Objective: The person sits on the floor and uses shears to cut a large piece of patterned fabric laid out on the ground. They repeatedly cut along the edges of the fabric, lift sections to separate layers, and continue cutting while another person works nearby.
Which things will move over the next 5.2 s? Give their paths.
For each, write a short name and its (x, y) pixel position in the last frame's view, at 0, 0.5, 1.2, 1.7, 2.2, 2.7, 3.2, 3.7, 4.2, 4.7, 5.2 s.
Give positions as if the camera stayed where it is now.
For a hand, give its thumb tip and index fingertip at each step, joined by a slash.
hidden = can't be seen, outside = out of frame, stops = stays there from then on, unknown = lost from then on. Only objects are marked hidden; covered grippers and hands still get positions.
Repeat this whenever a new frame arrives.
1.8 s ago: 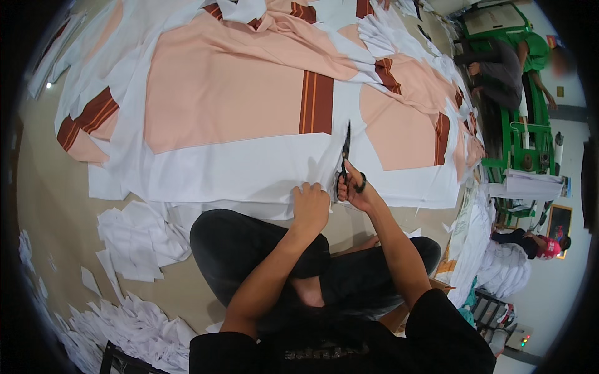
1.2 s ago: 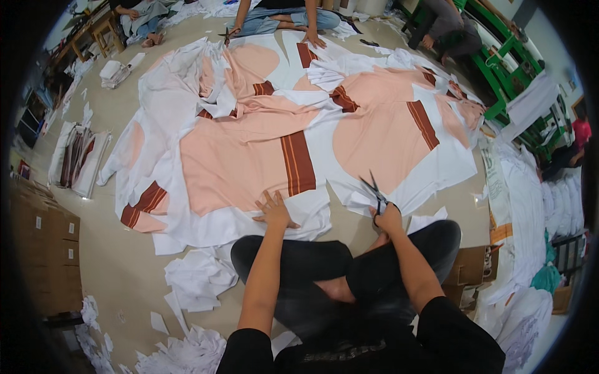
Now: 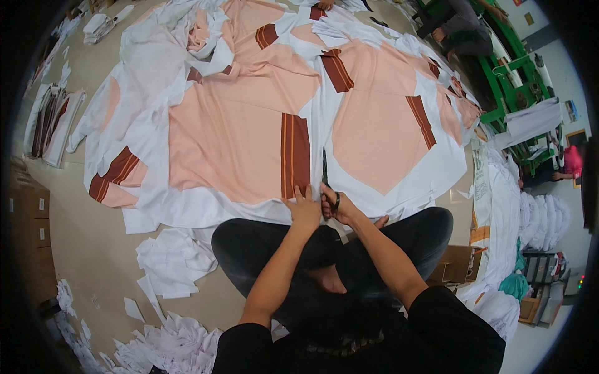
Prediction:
black fabric shears: (326, 184) (320, 141) (323, 113) (324, 88) (319, 76) (316, 72) (318, 64) (311, 65) (280, 59) (262, 44) (270, 34)
large peach and white patterned fabric: (323, 122) (322, 123) (318, 116) (316, 107) (318, 111) (320, 108) (319, 102) (316, 94) (315, 90) (325, 85) (330, 82)
left hand: (317, 211)/(313, 209) (321, 218)/(315, 215) (286, 174)/(248, 142) (289, 188)/(249, 158) (314, 159)/(306, 121) (306, 162)/(302, 146) (309, 137)/(290, 115) (268, 145)/(225, 127) (264, 154)/(224, 131) stops
right hand: (325, 185)/(327, 203) (322, 155)/(326, 173) (316, 131)/(321, 148) (327, 110)/(336, 126) (323, 95)/(331, 112) (318, 90)/(330, 103) (325, 83)/(338, 96) (319, 88)/(333, 95) (291, 77)/(305, 88) (277, 46)/(280, 60) (279, 37)/(287, 49)

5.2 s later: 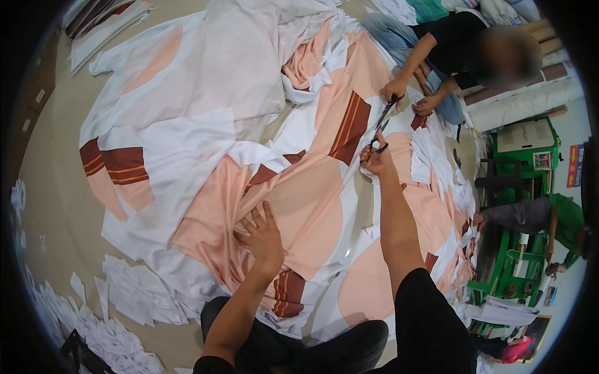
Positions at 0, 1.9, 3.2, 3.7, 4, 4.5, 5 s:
black fabric shears: (377, 137) (376, 342) (387, 372) stops
large peach and white patterned fabric: (384, 210) (420, 271) (400, 280) (386, 299) (381, 288) (467, 306) (391, 237)
left hand: (280, 249)/(264, 204) (296, 257)/(279, 229) (81, 262)/(79, 249) (276, 347)/(285, 335) (245, 297)/(252, 296) unknown
right hand: (378, 131)/(374, 149) (370, 339)/(365, 343) (388, 309)/(383, 296) (301, 352)/(297, 342) (374, 332)/(371, 324) (502, 318)/(508, 305) (373, 287)/(370, 287)

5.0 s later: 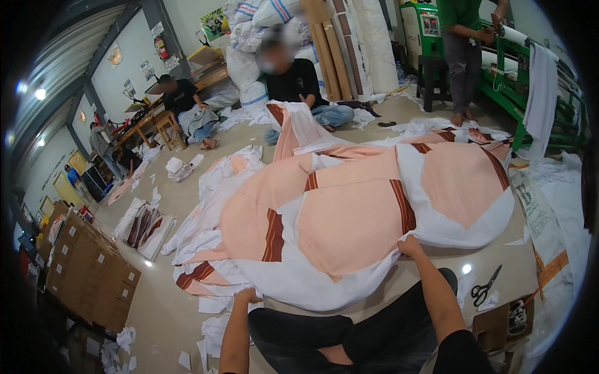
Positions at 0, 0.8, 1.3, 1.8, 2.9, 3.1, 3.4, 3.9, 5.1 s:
large peach and white patterned fabric: (346, 206) (350, 215) (350, 202) (350, 193) (308, 215) (308, 215) (287, 227) (299, 230) (344, 220)
left hand: (262, 295)/(254, 289) (279, 291)/(265, 288) (259, 277)/(262, 276) (236, 262)/(238, 260) (346, 326)/(344, 318) outside/(407, 365) (415, 373)/(419, 367) outside (360, 286)/(351, 285)
right hand: (398, 245)/(401, 248) (396, 256)/(400, 255) (422, 224)/(418, 225) (425, 216)/(422, 214) (421, 240)/(420, 237) (427, 238)/(427, 238) (411, 239)/(411, 234) (387, 254)/(381, 240) (379, 251)/(382, 243)

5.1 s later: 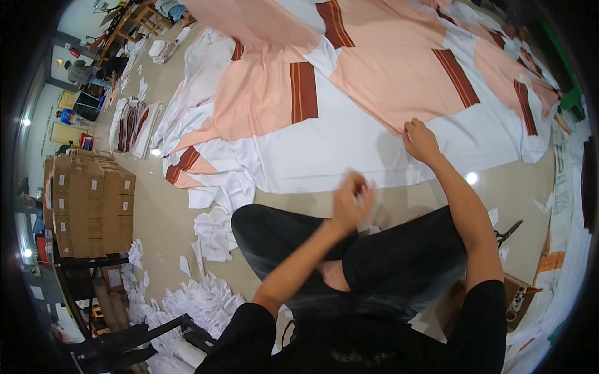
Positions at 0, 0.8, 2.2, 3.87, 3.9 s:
large peach and white patterned fabric: (365, 93) (299, 84) (346, 102) (397, 91) (398, 88)
left hand: (374, 191)/(362, 186) (330, 171)/(312, 166) (272, 41)/(260, 35) (323, 206)/(318, 200) (325, 204)/(320, 198)
right hand: (401, 139)/(407, 130) (422, 159)/(436, 138) (360, 22)/(364, 15) (486, 231)/(496, 236) (487, 232)/(495, 238)

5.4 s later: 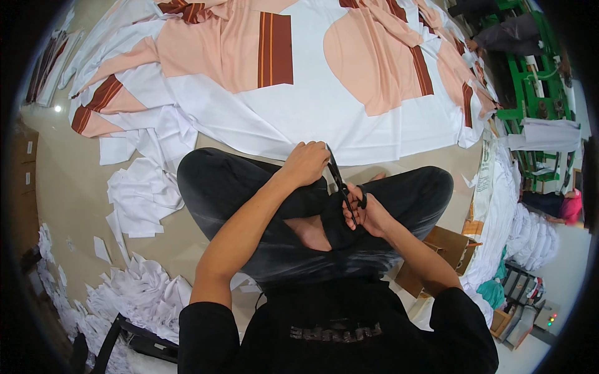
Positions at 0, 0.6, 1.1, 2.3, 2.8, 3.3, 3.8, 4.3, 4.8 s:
black fabric shears: (341, 185) (331, 169) (324, 150) (316, 101) (309, 81) (310, 58) (311, 37) (313, 26) (332, 48)
large peach and white patterned fabric: (314, 70) (312, 69) (309, 68) (307, 16) (319, 32) (314, 25) (313, 18) (313, 15) (321, 14)
left hand: (325, 162)/(323, 162) (319, 165)/(321, 161) (310, 167)/(316, 162) (305, 162)/(307, 159) (311, 164)/(305, 156) (316, 165)/(305, 158) (314, 166)/(300, 162) (315, 163)/(300, 160) (276, 99)/(262, 83)
right hand: (353, 185)/(348, 207) (336, 173)/(336, 192) (326, 157)/(325, 173) (310, 104)/(315, 118) (302, 84)/(309, 100) (304, 56)/(307, 74) (304, 34)/(307, 51) (308, 21)/(310, 37) (326, 64)/(340, 69)

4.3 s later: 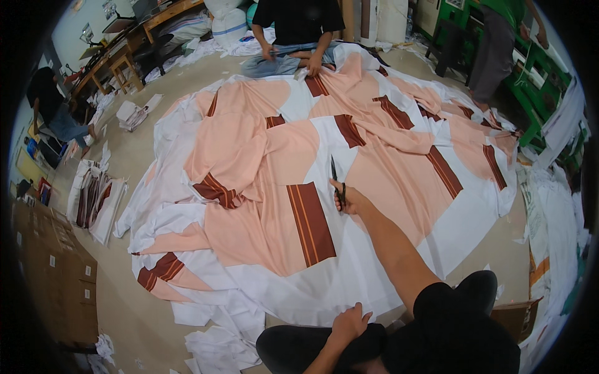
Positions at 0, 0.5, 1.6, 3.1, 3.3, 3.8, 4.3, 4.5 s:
black fabric shears: (336, 182) (359, 200) (397, 259) (373, 292) (365, 287) (355, 266) (356, 246) (355, 230)
large peach and white patterned fabric: (332, 178) (338, 169) (355, 182) (342, 209) (342, 211) (340, 211) (339, 206) (338, 204)
left hand: (371, 313)/(358, 311) (325, 267)/(309, 255) (314, 294)/(300, 281) (337, 286)/(307, 257) (337, 287)/(304, 259) (333, 294)/(304, 260) unknown
right hand: (330, 179)/(337, 193) (359, 219)/(373, 217) (394, 277)/(411, 271) (373, 295)/(377, 309) (366, 290)/(369, 305) (351, 269)/(356, 285) (352, 248)/(363, 261) (353, 234)/(364, 245)

